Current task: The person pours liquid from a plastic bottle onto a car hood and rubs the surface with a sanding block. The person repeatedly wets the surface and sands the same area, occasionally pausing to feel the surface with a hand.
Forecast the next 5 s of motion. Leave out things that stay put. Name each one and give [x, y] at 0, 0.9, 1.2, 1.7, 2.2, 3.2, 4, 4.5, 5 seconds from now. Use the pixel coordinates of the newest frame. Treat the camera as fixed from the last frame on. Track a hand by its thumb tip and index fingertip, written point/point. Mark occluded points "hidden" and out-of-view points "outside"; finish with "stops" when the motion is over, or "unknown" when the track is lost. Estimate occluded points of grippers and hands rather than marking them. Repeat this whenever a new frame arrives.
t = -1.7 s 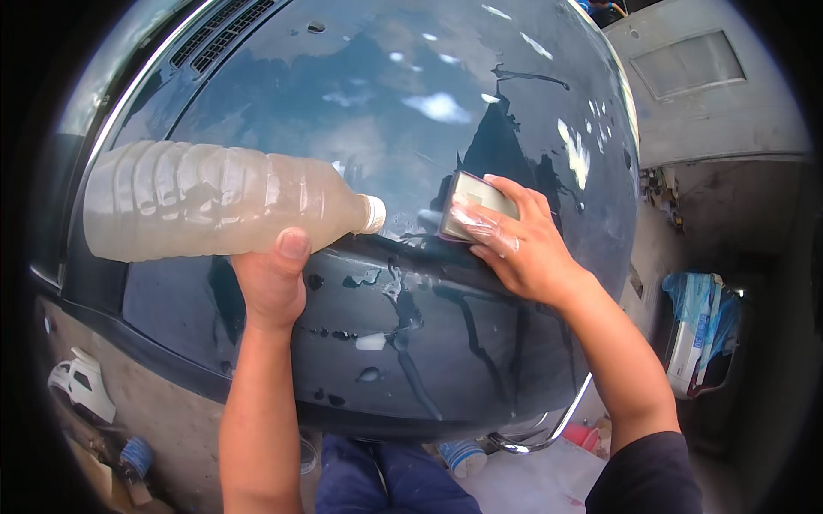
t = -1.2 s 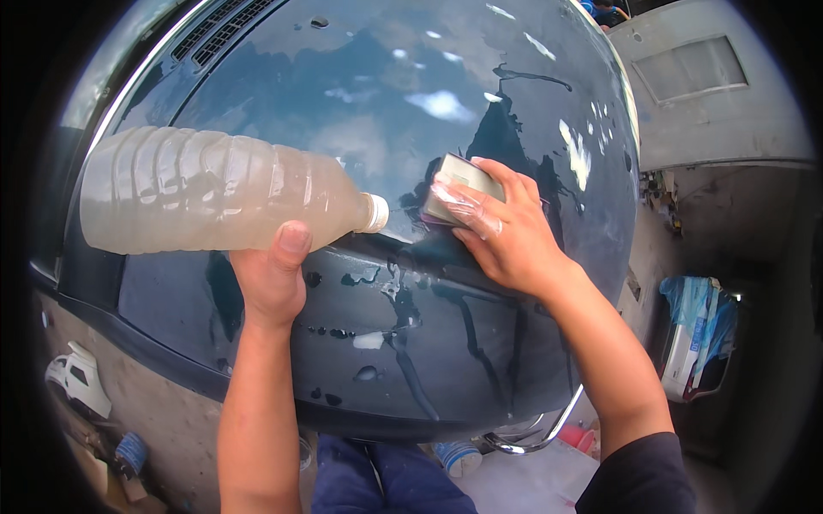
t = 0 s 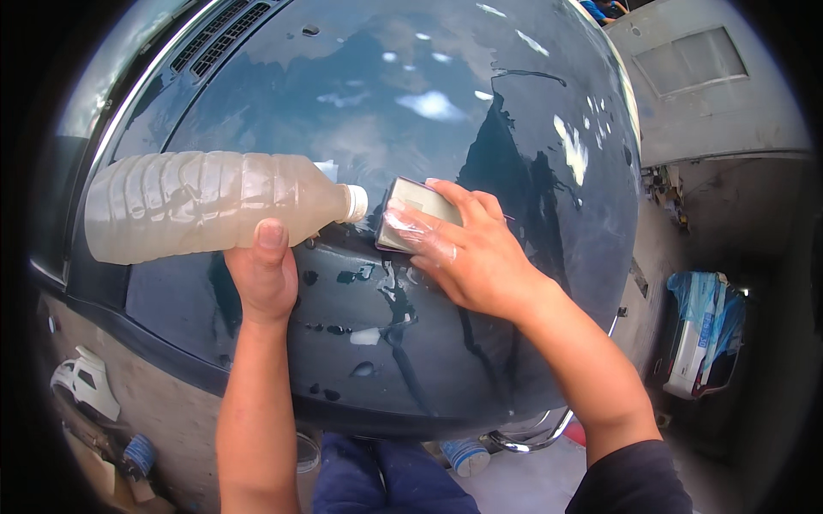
translucent plastic bottle with white cap: [221, 203] [215, 202] [216, 202] [219, 198] [221, 197] [224, 194] [198, 198] [135, 163] [133, 167]
beige and purple sanding block: [419, 218] [476, 249] [477, 250] [447, 199] [452, 191] [445, 175] [442, 235] [382, 181] [367, 179]
left hand: [259, 225]/[266, 179] [262, 223]/[267, 179] [268, 222]/[273, 177] [279, 223]/[286, 182] [280, 224]/[279, 181] [286, 227]/[296, 189] [244, 205]/[267, 174] [148, 171]/[189, 145] [156, 172]/[197, 151]
right hand: [422, 259]/[395, 225] [471, 282]/[449, 245] [470, 277]/[446, 245] [449, 237]/[428, 197] [442, 229]/[436, 187] [438, 210]/[433, 163] [441, 274]/[425, 238] [383, 223]/[358, 179] [368, 224]/[343, 177]

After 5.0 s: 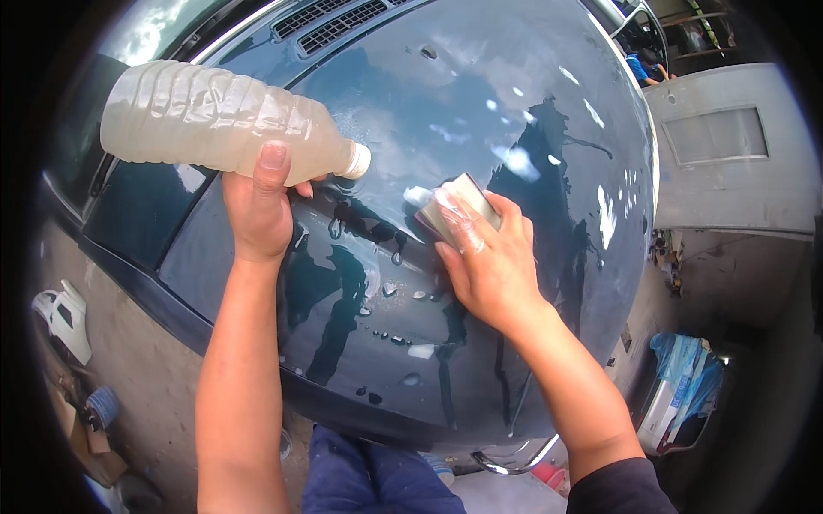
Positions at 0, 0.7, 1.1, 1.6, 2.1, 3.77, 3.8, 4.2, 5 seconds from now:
beige and purple sanding block: [458, 212] [467, 232] [451, 226] [410, 191] [453, 234] [452, 226] [463, 233] [461, 232] [429, 206]
right hand: [447, 250]/[440, 205] [456, 260]/[457, 216] [442, 261]/[438, 215] [413, 236]/[397, 196] [448, 269]/[430, 232] [440, 259]/[430, 214] [452, 268]/[441, 224] [454, 271]/[440, 230] [427, 249]/[413, 204]

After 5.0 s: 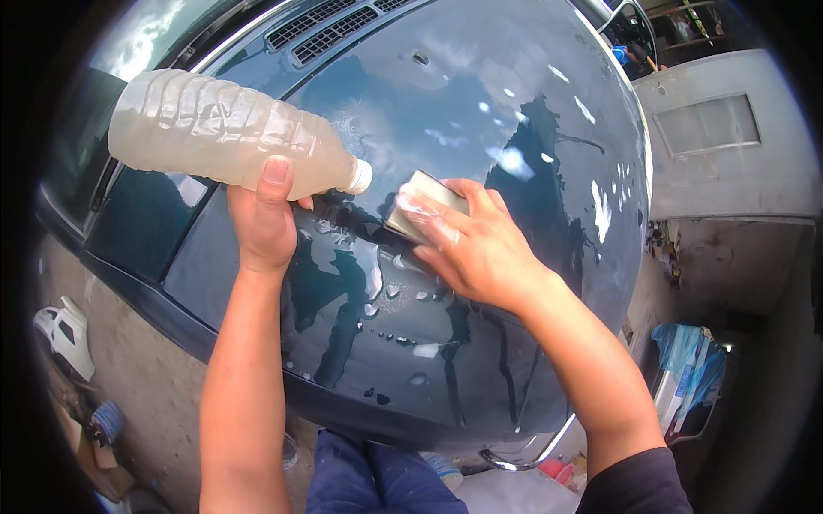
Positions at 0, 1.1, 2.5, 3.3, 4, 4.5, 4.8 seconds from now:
translucent plastic bottle with white cap: [235, 136] [243, 130] [234, 135] [228, 141] [229, 140] [497, 107] [561, 116]
beige and purple sanding block: [424, 209] [437, 169] [419, 172] [426, 225] [578, 304] [594, 308] [590, 251]
left hand: [272, 156]/[301, 147] [290, 157]/[310, 154] [266, 152]/[298, 141] [261, 158]/[291, 143] [255, 146]/[276, 132] [539, 144]/[514, 110] [587, 152]/[570, 128]
right hand: [424, 252]/[408, 208] [421, 209]/[426, 166] [411, 218]/[405, 175] [410, 260]/[410, 222] [567, 315]/[592, 286] [582, 317]/[606, 295] [580, 259]/[600, 240]

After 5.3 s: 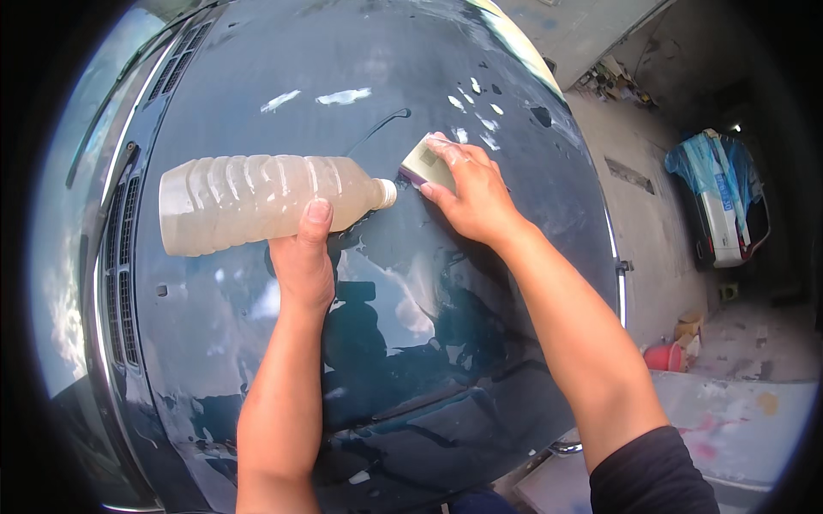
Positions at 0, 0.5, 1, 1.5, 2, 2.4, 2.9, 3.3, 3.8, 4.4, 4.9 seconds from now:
translucent plastic bottle with white cap: [270, 200] [263, 211] [264, 215] [263, 216] [267, 215] [262, 215] [265, 217] [264, 216] [266, 213] [262, 209] [240, 216]
beige and purple sanding block: [431, 166] [422, 179] [429, 197] [433, 217] [444, 249] [437, 227] [450, 241] [454, 218] [474, 224] [401, 140] [393, 133]
left hand: [314, 201]/[303, 169] [311, 215]/[288, 180] [305, 216]/[292, 186] [306, 220]/[292, 190] [308, 218]/[295, 186] [301, 219]/[293, 189] [307, 219]/[300, 192] [310, 220]/[301, 190] [314, 218]/[298, 184] [313, 208]/[295, 176] [287, 206]/[271, 178]
right hand: [427, 190]/[430, 144] [425, 213]/[421, 164] [429, 231]/[429, 188] [435, 250]/[431, 201] [444, 281]/[439, 231] [436, 259]/[435, 209] [444, 274]/[450, 229] [446, 247]/[455, 202] [465, 248]/[476, 205] [398, 159]/[403, 118] [392, 152]/[393, 108]

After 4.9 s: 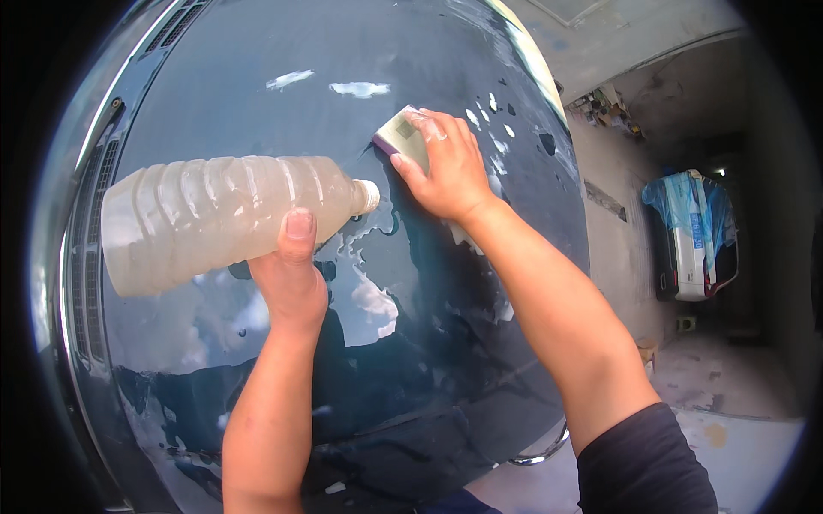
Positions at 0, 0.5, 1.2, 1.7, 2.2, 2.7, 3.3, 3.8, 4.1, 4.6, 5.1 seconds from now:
translucent plastic bottle with white cap: [231, 215] [224, 213] [225, 218] [245, 207] [252, 205] [249, 209] [243, 215] [248, 215] [251, 211] stops
beige and purple sanding block: [405, 139] [404, 140] [415, 192] [443, 149] [445, 130] [425, 142] [424, 239] [436, 236] [445, 180] [439, 215] [446, 250]
left hand: [292, 214]/[270, 171] [290, 215]/[275, 177] [289, 217]/[270, 177] [305, 217]/[293, 177] [309, 220]/[290, 173] [304, 227]/[287, 180] [297, 234]/[288, 192] [296, 234]/[284, 183] [303, 229]/[284, 176] [311, 234]/[295, 187] [313, 232]/[300, 188]
right hand: [400, 159]/[412, 113] [396, 163]/[410, 120] [410, 221]/[421, 172] [433, 166]/[452, 127] [435, 147]/[455, 113] [417, 163]/[436, 122] [415, 266]/[427, 216] [428, 265]/[442, 217] [436, 203]/[453, 160] [429, 243]/[446, 195] [437, 273]/[452, 222]

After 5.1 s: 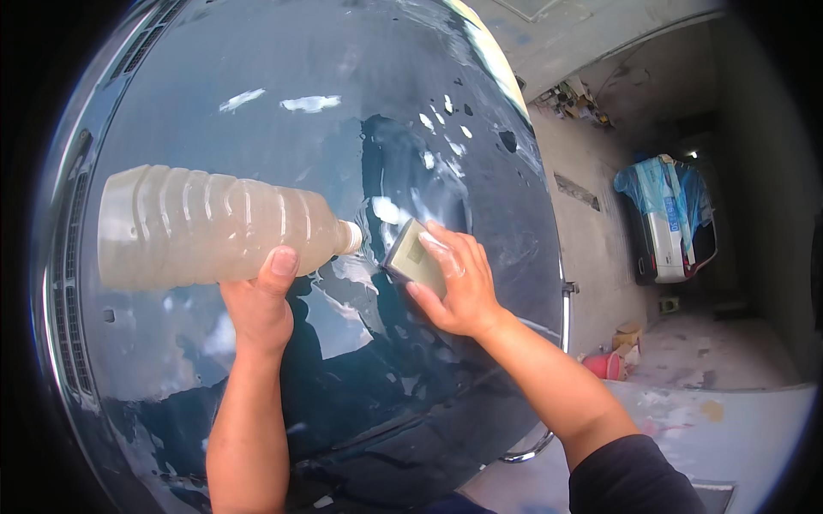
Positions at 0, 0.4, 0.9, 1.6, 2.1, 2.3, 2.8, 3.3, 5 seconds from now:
translucent plastic bottle with white cap: [222, 229] [206, 231] [202, 226] [213, 208] [214, 213] [205, 214] [201, 215] [193, 214] [192, 217]
beige and purple sanding block: [418, 257] [419, 225] [444, 231] [385, 142] [390, 148] [465, 231] [436, 242] [391, 218] [421, 235]
left hand: [279, 249]/[267, 204] [264, 247]/[243, 194] [265, 238]/[242, 185] [295, 231]/[274, 194] [301, 235]/[279, 199] [290, 237]/[269, 202] [281, 228]/[261, 194] [277, 230]/[251, 191] [274, 227]/[255, 194]
right hand: [411, 281]/[423, 229] [413, 252]/[424, 203] [430, 250]/[447, 208] [374, 158]/[404, 121] [380, 167]/[410, 126] [445, 236]/[470, 198] [429, 265]/[443, 216] [387, 245]/[394, 188] [419, 262]/[416, 213]

